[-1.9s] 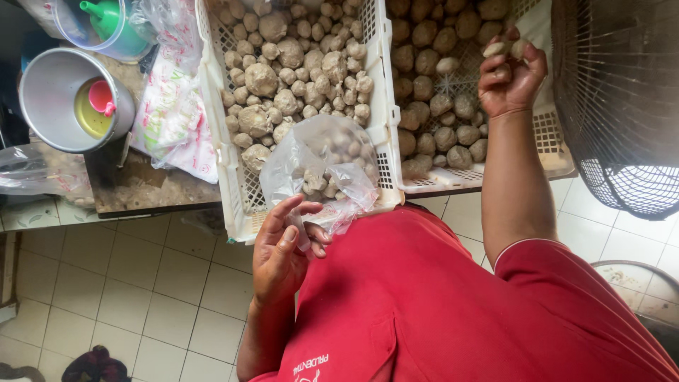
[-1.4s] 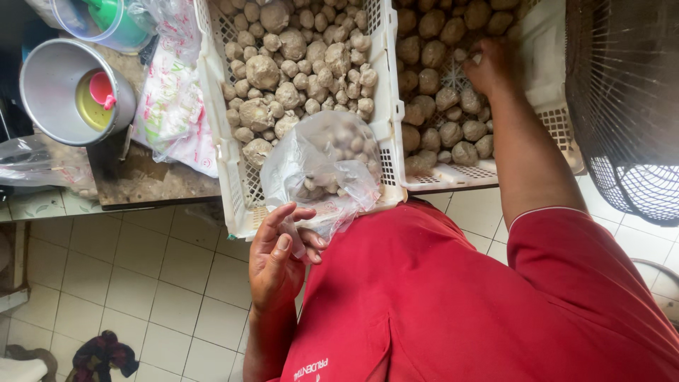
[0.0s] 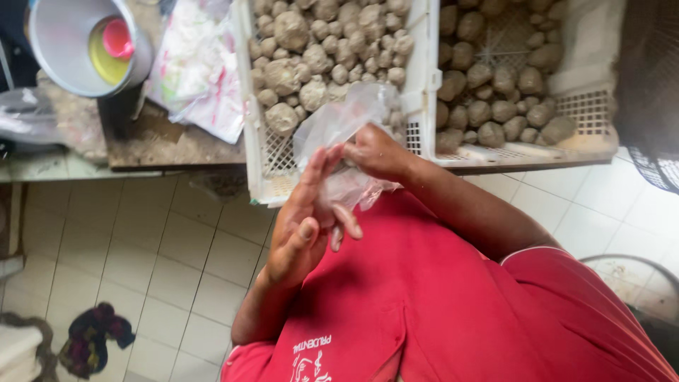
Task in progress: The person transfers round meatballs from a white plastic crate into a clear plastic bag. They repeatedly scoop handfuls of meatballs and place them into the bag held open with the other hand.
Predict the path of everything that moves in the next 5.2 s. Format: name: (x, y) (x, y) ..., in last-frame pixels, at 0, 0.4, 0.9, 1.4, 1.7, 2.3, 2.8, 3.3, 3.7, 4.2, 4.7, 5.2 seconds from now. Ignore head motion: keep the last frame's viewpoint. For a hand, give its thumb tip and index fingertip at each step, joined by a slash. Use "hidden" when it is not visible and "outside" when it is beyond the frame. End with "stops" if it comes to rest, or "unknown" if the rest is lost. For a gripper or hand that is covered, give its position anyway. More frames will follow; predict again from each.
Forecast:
clear plastic bag of meatballs: (348, 138) (362, 138) (362, 131) (361, 138) (363, 136) (357, 136) (349, 138) (336, 130) (341, 125) (358, 130) stops
handful of small meatballs: hidden hidden hidden hidden hidden hidden (514, 34) (403, 135) (346, 144) hidden hidden hidden
left hand: (306, 222)/(319, 149) (288, 207)/(306, 152) (290, 202)/(304, 154) (290, 202)/(307, 155) (291, 202)/(309, 155) (287, 206)/(306, 158) (300, 191)/(317, 142) (294, 177)/(320, 118) (278, 198)/(312, 138) (261, 199)/(295, 149) (271, 192)/(300, 145) (274, 193)/(304, 146)
right hand: (337, 150)/(341, 159) (514, 32)/(544, 5) (521, 35)/(548, 17) (502, 50)/(506, 35) (490, 63)/(498, 42) (494, 55)/(501, 41) (529, 34)/(526, 16) (426, 131)/(402, 123) (378, 147)/(360, 135) (520, 32)/outside (505, 17)/outside (474, 58)/(507, 15)

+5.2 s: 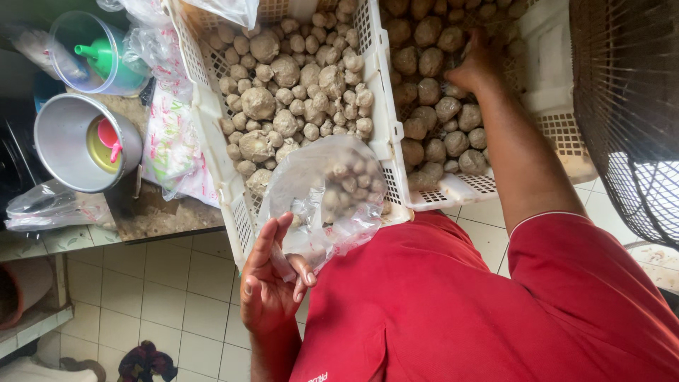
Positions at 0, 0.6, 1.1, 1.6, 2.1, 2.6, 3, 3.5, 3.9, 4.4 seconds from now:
handful of small meatballs: hidden hidden hidden hidden hidden (501, 79) (496, 75) (491, 70) (487, 66) (484, 69)
left hand: (242, 282)/(271, 223) (245, 288)/(274, 228) (249, 278)/(277, 222) (245, 283)/(274, 224) (245, 292)/(279, 232) stops
right hand: (450, 78)/(477, 31) (452, 2)/outside (472, 2)/outside (481, 56)/(496, 40) (483, 88)/(481, 74) (534, 53)/(509, 66) (493, 81)/(496, 75) (488, 70)/(501, 61) (481, 79)/(483, 68) (466, 92)/(463, 77)

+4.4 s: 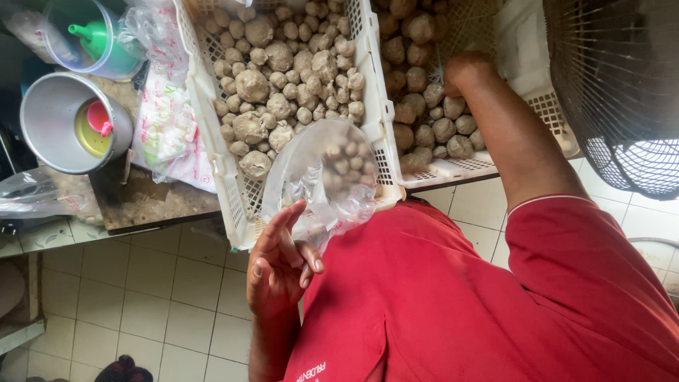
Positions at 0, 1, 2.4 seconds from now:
clear plastic bag of meatballs: (320, 180) (316, 187) (299, 192)
left hand: (251, 263)/(284, 209) (250, 262)/(284, 213) (254, 249)/(278, 196)
right hand: (454, 88)/(452, 75) (485, 39)/(463, 40) (407, 65)/(411, 64)

